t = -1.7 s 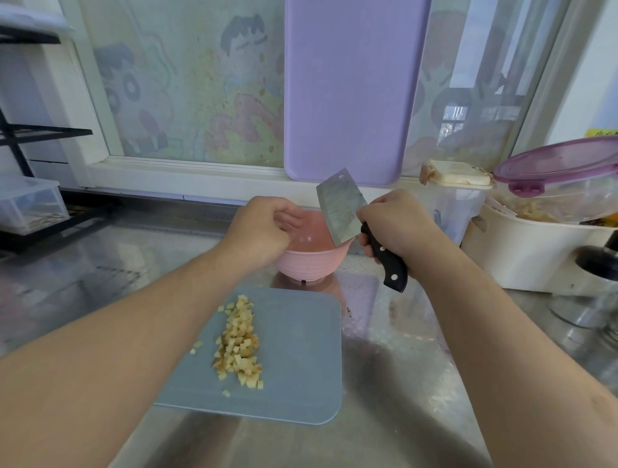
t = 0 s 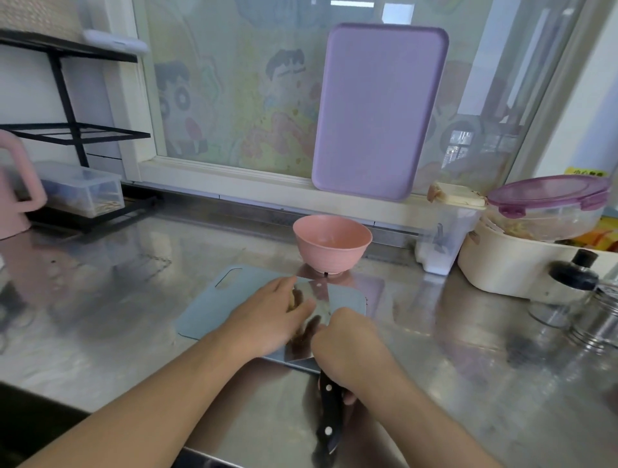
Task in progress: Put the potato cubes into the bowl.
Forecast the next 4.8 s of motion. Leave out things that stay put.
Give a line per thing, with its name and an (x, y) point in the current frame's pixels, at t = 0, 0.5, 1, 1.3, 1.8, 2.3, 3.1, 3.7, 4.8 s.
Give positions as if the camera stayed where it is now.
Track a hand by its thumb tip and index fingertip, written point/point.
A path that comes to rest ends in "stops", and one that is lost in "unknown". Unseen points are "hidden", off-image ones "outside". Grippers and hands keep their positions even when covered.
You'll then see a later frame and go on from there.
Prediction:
cleaver with black handle: (321, 357) (310, 360) (313, 302) (359, 253) (368, 242) (371, 241) (372, 240) (379, 239) (379, 232)
left hand: (312, 297)/(300, 277) (304, 287)/(300, 296) (293, 237)/(292, 245) (337, 205)/(336, 216) (348, 214)/(350, 221) (324, 213)/(341, 204) (323, 222)/(331, 225) (333, 283)/(344, 280) (284, 226)/(294, 222)
right hand: (328, 358)/(325, 360) (311, 334)/(302, 345) (315, 286)/(300, 296) (363, 241)/(352, 243) (370, 233)/(371, 237) (378, 235)/(377, 237) (379, 233)/(380, 236) (388, 235)/(388, 239) (386, 225)/(388, 234)

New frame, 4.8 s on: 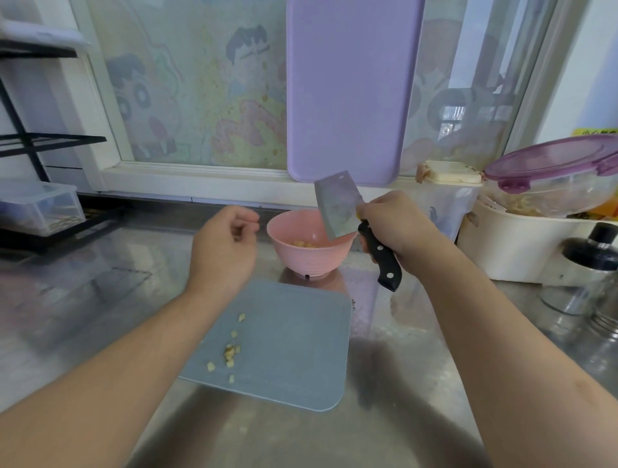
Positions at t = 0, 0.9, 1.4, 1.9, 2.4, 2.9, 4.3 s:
cleaver with black handle: (358, 224) (303, 365) (271, 395) (275, 372) (277, 361) (284, 345) (344, 230)
small bunch of potato cubes: (230, 353) (230, 353) (236, 348) (243, 343) (243, 331) (247, 316) hidden
left hand: (248, 227)/(259, 221) (199, 319)/(226, 294) (249, 294)/(242, 284) (230, 289)/(248, 267) (214, 268)/(216, 255) (198, 273)/(200, 255) (307, 219)/(316, 221)
right hand: (366, 215)/(369, 226) (306, 332)/(320, 366) (271, 346)/(285, 383) (279, 333)/(297, 366) (278, 323)/(285, 356) (280, 324)/(285, 346) (351, 221)/(355, 227)

